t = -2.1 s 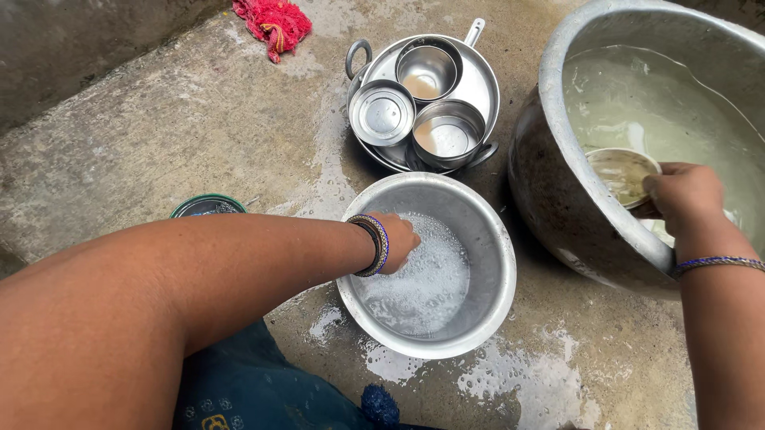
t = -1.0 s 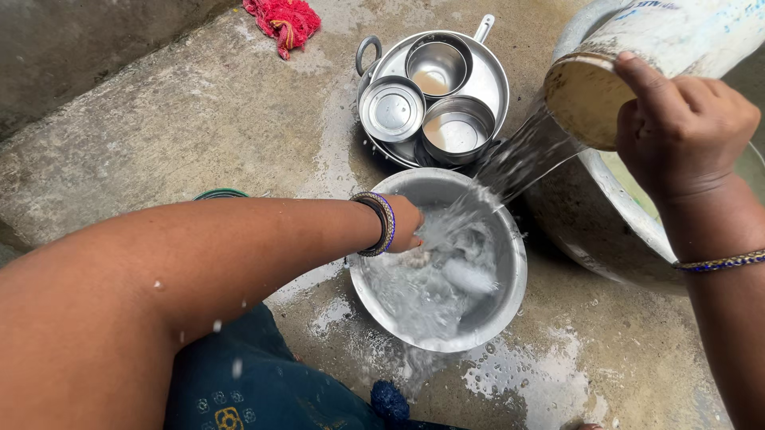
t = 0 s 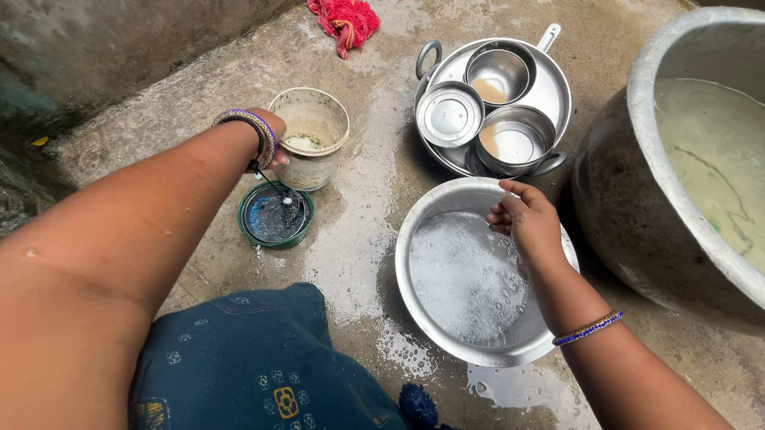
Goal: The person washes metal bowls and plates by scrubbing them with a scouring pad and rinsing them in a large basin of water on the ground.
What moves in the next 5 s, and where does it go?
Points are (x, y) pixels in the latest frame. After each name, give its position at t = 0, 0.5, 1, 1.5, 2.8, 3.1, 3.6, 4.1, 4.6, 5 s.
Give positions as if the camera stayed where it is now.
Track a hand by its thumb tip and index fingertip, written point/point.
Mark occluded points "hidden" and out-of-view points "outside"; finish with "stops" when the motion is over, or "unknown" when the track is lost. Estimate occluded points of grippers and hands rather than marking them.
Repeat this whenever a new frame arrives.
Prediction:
steel pot with flared rim: (484, 271) (484, 271) (485, 272) (508, 272) (504, 287) (509, 285) (511, 287) (515, 282) (514, 287) (508, 294)
stained white plastic mug: (308, 137) (343, 140) stops
left hand: (273, 130)/(281, 142) (312, 137)/(320, 144) (428, 230)/(406, 212) (433, 194)/(430, 211) (434, 242)/(428, 219) (437, 237)/(433, 212) (453, 280)/(484, 241) (450, 281)/(486, 259) (437, 279)/(478, 266) (420, 240)/(470, 223)
right hand: (504, 195)/(498, 183) (505, 243)/(495, 240) (488, 281)/(484, 259) (421, 234)/(419, 221) (497, 340)/(511, 330) (428, 319)/(429, 328) (550, 321)/(546, 292) (544, 316)/(543, 311) (527, 331)/(533, 315) (429, 330)/(427, 352)

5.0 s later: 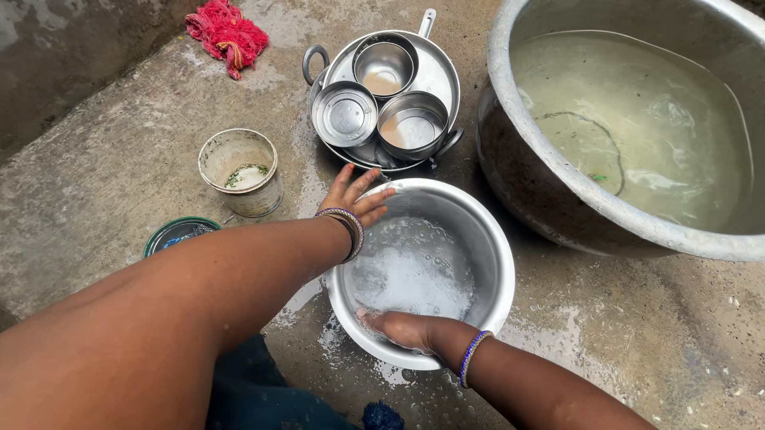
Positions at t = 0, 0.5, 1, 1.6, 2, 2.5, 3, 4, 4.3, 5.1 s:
steel pot with flared rim: (421, 274) (429, 272) (437, 270) (469, 271) (472, 279) (507, 287) (524, 275) (466, 273) (436, 247) (463, 215)
left hand: (338, 243)/(382, 214) (374, 221)/(360, 206) (384, 220)/(372, 205) (479, 213)/(463, 186) (514, 214)/(496, 178) (554, 229)/(532, 202) (550, 193)/(542, 180) (495, 213)/(472, 187) (454, 207)/(428, 196) (466, 133)/(434, 180)
right hand: (373, 325)/(378, 346) (456, 234)/(445, 191) (502, 282)/(527, 289) (524, 305)/(522, 295) (520, 303)/(512, 304) (529, 263)/(517, 278) (542, 214)/(544, 236) (493, 196)/(512, 220) (449, 189)/(481, 195) (600, 108)/(577, 123)

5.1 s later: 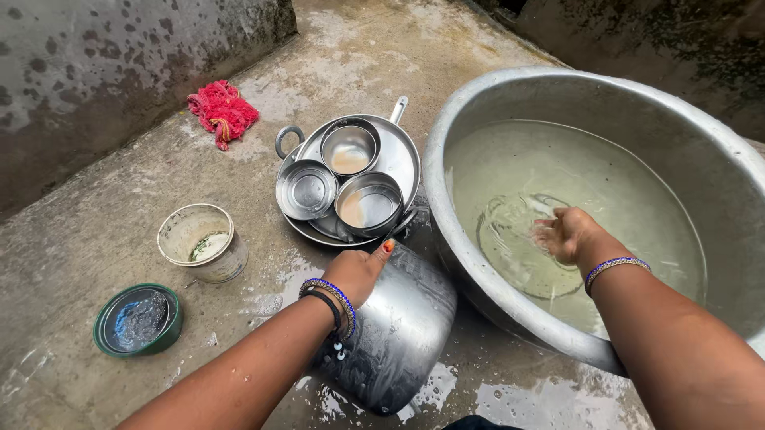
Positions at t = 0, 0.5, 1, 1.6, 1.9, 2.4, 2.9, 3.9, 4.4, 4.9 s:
steel pot with flared rim: (388, 325) (395, 317) (397, 328) (380, 319) (374, 300) (330, 258) (286, 232) (313, 283) (367, 321) (366, 319)
left hand: (394, 242)/(365, 284) (393, 253)/(384, 253) (395, 262)/(376, 289) (347, 238)/(339, 278) (331, 234)/(326, 267) (201, 215)/(236, 231) (203, 222)/(229, 225) (248, 216)/(269, 245) (338, 222)/(325, 271) (335, 227)/(346, 261)
right hand: (557, 209)/(537, 221) (431, 211)/(409, 228) (542, 217)/(526, 228) (356, 240)/(364, 225) (336, 278)/(348, 230) (388, 182)/(370, 201) (341, 235)/(367, 187) (414, 169)/(422, 209) (520, 209)/(506, 216) (336, 276)/(350, 229)

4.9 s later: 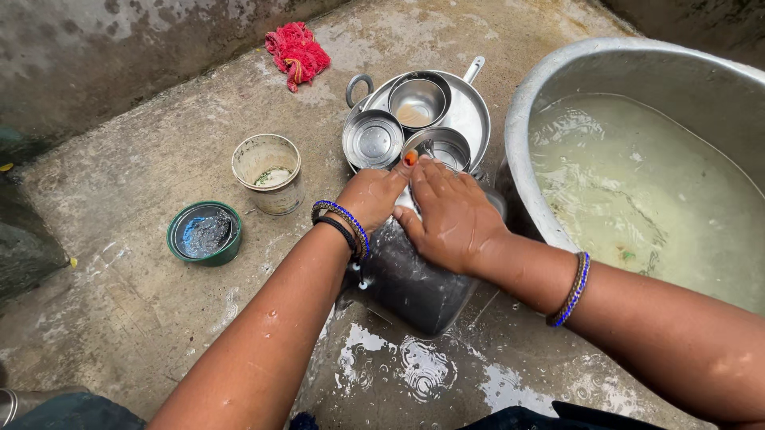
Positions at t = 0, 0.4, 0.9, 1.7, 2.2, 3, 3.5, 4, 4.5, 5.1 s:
steel pot with flared rim: (424, 257) (379, 277) (367, 314) (389, 304) (414, 298) (423, 298) (433, 294) (421, 288) (417, 285) (417, 280)
left hand: (411, 159)/(410, 201) (400, 189)/(367, 219) (379, 268)/(355, 258) (357, 239)/(358, 218) (405, 236)/(418, 198) (426, 229)/(437, 210) (432, 187)/(438, 191) (411, 220)/(421, 193) (400, 217)/(410, 195) (390, 224)/(406, 204)
right hand: (405, 208)/(422, 167) (393, 220)/(431, 172) (431, 284)/(438, 285) (438, 254)/(423, 247) (613, 205)/(592, 216) (602, 181)/(588, 185) (491, 159)/(463, 176) (589, 201)/(574, 211) (404, 253)/(389, 265) (382, 310)/(395, 290)

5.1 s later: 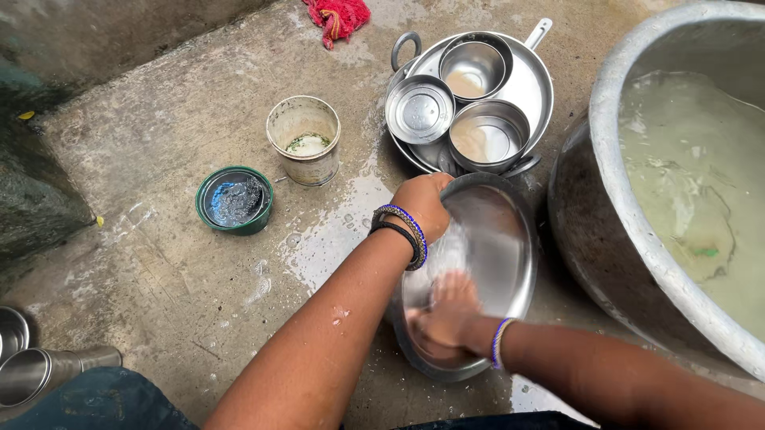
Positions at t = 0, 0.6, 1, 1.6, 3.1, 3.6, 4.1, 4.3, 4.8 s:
steel pot with flared rim: (464, 275) (453, 279) (447, 285) (431, 283) outside (720, 215) (721, 190) (755, 187) (754, 179)
left hand: (438, 210)/(457, 189) (421, 212)/(438, 191) (378, 162)/(414, 182) (361, 238)/(368, 208) (665, 71)/(641, 60) outside/(744, 132) (660, 185)/(634, 176) (666, 184)/(638, 178) (677, 157)/(656, 130)
right hand: (415, 298)/(427, 277) (437, 303)/(445, 270) (391, 218)/(405, 180) (505, 288)/(513, 274) outside (748, 233)/outside (764, 242)/outside (688, 238)/(714, 211) (698, 265)/(718, 237)

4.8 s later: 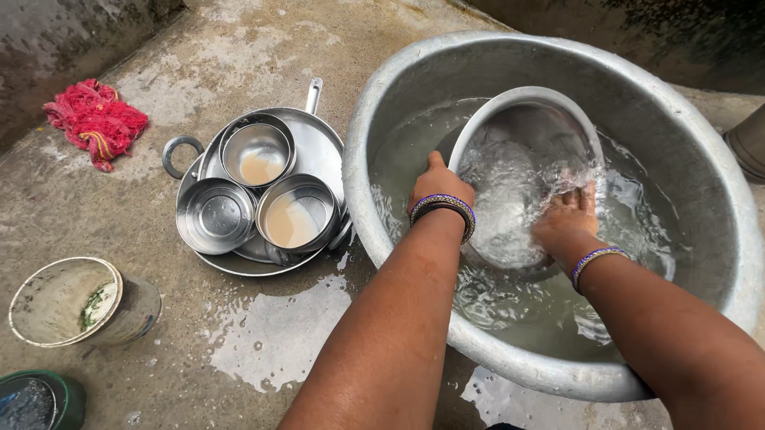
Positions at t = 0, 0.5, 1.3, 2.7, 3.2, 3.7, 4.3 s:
steel pot with flared rim: (524, 182) (535, 220) (499, 253) (514, 221) (487, 226) (504, 234) (515, 228)
left hand: (455, 189)/(432, 167) (457, 181)/(443, 167) (447, 210)/(444, 205) (512, 159)/(472, 184) (470, 133)/(442, 174) (517, 160)/(471, 192) (500, 147)/(455, 169)
right hand: (522, 264)/(530, 229) (472, 162)/(468, 128) (531, 256)/(521, 195) (608, 191)/(582, 192) (515, 181)/(502, 164) (501, 189)/(521, 170) (563, 149)/(549, 163)

